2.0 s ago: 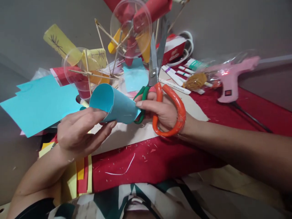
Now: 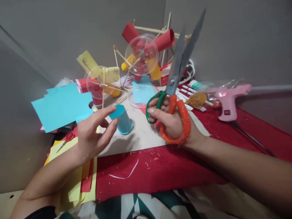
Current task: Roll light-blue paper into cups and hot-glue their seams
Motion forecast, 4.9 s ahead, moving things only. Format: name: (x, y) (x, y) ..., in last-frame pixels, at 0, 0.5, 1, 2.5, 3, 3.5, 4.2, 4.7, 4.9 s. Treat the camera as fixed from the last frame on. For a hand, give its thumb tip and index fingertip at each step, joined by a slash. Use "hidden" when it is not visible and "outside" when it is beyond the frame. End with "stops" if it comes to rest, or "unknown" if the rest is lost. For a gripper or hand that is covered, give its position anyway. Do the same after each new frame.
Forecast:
large light-blue paper cup: (121, 119) (121, 119) (121, 119) (125, 132) (140, 121) (138, 139) (126, 156) (100, 140) (99, 143)
large scissors with orange and green handles: (172, 91) (162, 93) (160, 98) (150, 106) (147, 96) (143, 109) (141, 115) (143, 125) (141, 123)
right hand: (146, 109)/(149, 106) (143, 110)/(146, 110) (141, 112)/(145, 111) (137, 123)/(139, 117) (137, 124)/(138, 121) (133, 129)/(138, 126) (136, 137)/(136, 129) (134, 137)/(145, 128) (132, 137)/(145, 128)

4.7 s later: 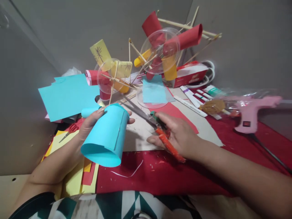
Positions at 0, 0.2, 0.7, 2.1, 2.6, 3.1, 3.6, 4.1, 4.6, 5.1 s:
large light-blue paper cup: (107, 135) (106, 138) (110, 140) hidden hidden (106, 140) (114, 141) (115, 139) (114, 139) (116, 143)
large scissors with orange and green handles: (154, 125) (153, 123) (149, 122) (146, 123) (148, 123) (148, 122) (149, 122) (149, 123) (151, 122) (149, 124)
left hand: (105, 106)/(122, 110) (101, 110)/(118, 106) (103, 115)/(116, 109) unknown

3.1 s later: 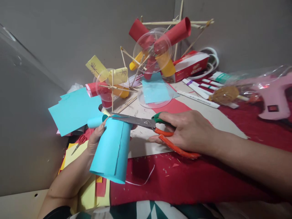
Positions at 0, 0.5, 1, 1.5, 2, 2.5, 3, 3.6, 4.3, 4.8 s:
large light-blue paper cup: (112, 149) (119, 150) (120, 147) (117, 148) (120, 151) (121, 151) (122, 149) (119, 148) (119, 149) (122, 152)
left hand: (101, 125)/(115, 116) (114, 127)/(126, 119) (113, 126)/(124, 119) (114, 129)/(123, 123) (119, 131)/(126, 125) (120, 131)/(125, 125) (124, 133)/(129, 127) (125, 132)/(131, 128) (119, 128)/(127, 125) (123, 131)/(129, 128)
right hand: (147, 136)/(164, 130) (148, 138)/(163, 127) (148, 137)/(167, 131) (150, 135)/(165, 127) (149, 139)/(163, 130) (149, 136)/(164, 129) (153, 141)/(172, 129) (154, 134)/(170, 127) (150, 141)/(161, 131) (149, 140)/(161, 128)

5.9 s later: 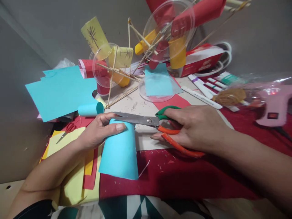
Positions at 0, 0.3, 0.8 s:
large light-blue paper cup: (120, 149) (118, 145) (109, 125)
large scissors with orange and green handles: (156, 122) (156, 120) (164, 104)
left hand: (128, 127)/(130, 124) (128, 125)/(132, 123) (110, 101)/(121, 106)
right hand: (152, 135)/(166, 124) (151, 134)/(164, 124) (151, 118)/(164, 123)

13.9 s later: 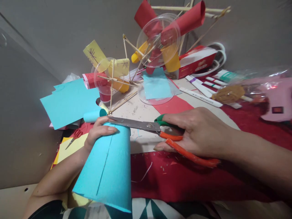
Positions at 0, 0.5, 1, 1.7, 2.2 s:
large light-blue paper cup: hidden hidden (91, 121) (97, 113) (127, 113)
large scissors with orange and green handles: (156, 128) (157, 125) (160, 118) (154, 117) (172, 99)
right hand: (153, 146)/(171, 134) (152, 144)/(167, 134) (153, 138)/(169, 128) (148, 132)/(151, 134) (152, 126)/(152, 122)

